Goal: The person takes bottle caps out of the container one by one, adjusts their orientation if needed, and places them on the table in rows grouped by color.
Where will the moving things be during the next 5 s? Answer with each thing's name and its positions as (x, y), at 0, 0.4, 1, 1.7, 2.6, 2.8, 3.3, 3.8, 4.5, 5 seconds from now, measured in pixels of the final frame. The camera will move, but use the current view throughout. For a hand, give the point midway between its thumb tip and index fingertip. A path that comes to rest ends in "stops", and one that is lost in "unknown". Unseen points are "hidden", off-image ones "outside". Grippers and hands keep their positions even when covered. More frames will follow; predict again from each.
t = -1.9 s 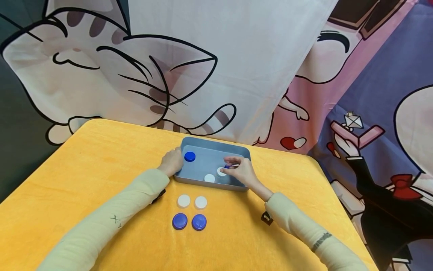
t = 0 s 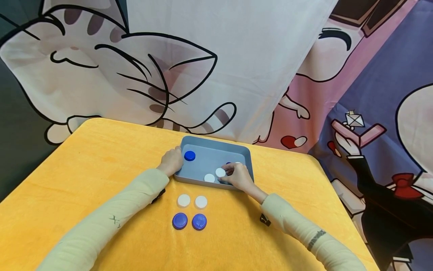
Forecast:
white bottle cap: (221, 172) (220, 173) (223, 172) (226, 177) (222, 195) (221, 197) (219, 202) stops
right hand: (220, 175) (220, 176) (223, 174) (225, 180) (221, 199) (221, 201) (219, 206) stops

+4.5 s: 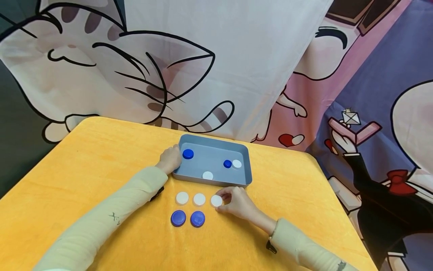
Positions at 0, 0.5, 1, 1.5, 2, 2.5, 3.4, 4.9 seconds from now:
right hand: (215, 204) (214, 203) (215, 196) (218, 185) (223, 171) (227, 164) stops

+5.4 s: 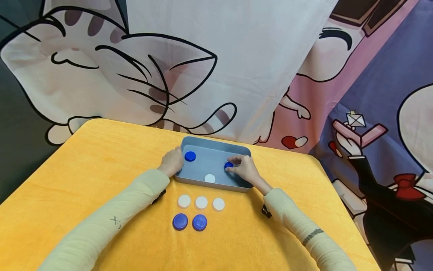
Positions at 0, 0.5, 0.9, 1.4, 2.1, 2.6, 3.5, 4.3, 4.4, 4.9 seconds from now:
small blue bottle cap: (229, 166) (229, 168) (230, 171) (232, 176) (229, 194) (223, 212) (217, 224) stops
right hand: (226, 165) (227, 167) (227, 170) (229, 176) (225, 195) (219, 213) (212, 228) (212, 228) (212, 227) (215, 217)

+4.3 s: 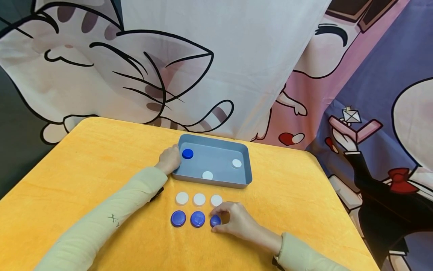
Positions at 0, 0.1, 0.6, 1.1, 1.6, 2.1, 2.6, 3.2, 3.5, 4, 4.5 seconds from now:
right hand: (210, 225) (210, 224) (212, 214) (215, 196) (214, 179) (213, 167) (211, 173) (209, 176) stops

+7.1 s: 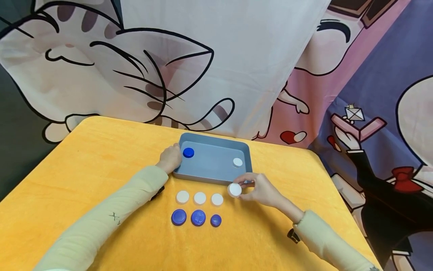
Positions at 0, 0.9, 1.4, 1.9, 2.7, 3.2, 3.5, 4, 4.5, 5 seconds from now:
white bottle cap: (234, 190) (234, 203) stops
right hand: (235, 192) (233, 206) (232, 205) (232, 205) (230, 195) (225, 178) (220, 169) (209, 155) (197, 144) (192, 146)

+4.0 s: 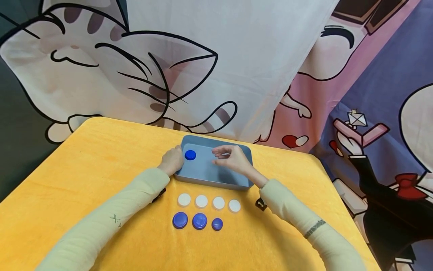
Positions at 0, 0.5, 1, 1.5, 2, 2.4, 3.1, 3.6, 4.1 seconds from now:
large blue bottle cap: (190, 155) (190, 155) (190, 155) (190, 155) (190, 155) (190, 154) (190, 155) (193, 154) (200, 154)
right hand: (212, 157) (200, 147) (195, 148) (193, 152) (191, 154) (188, 155) (189, 155) (191, 154) (198, 154)

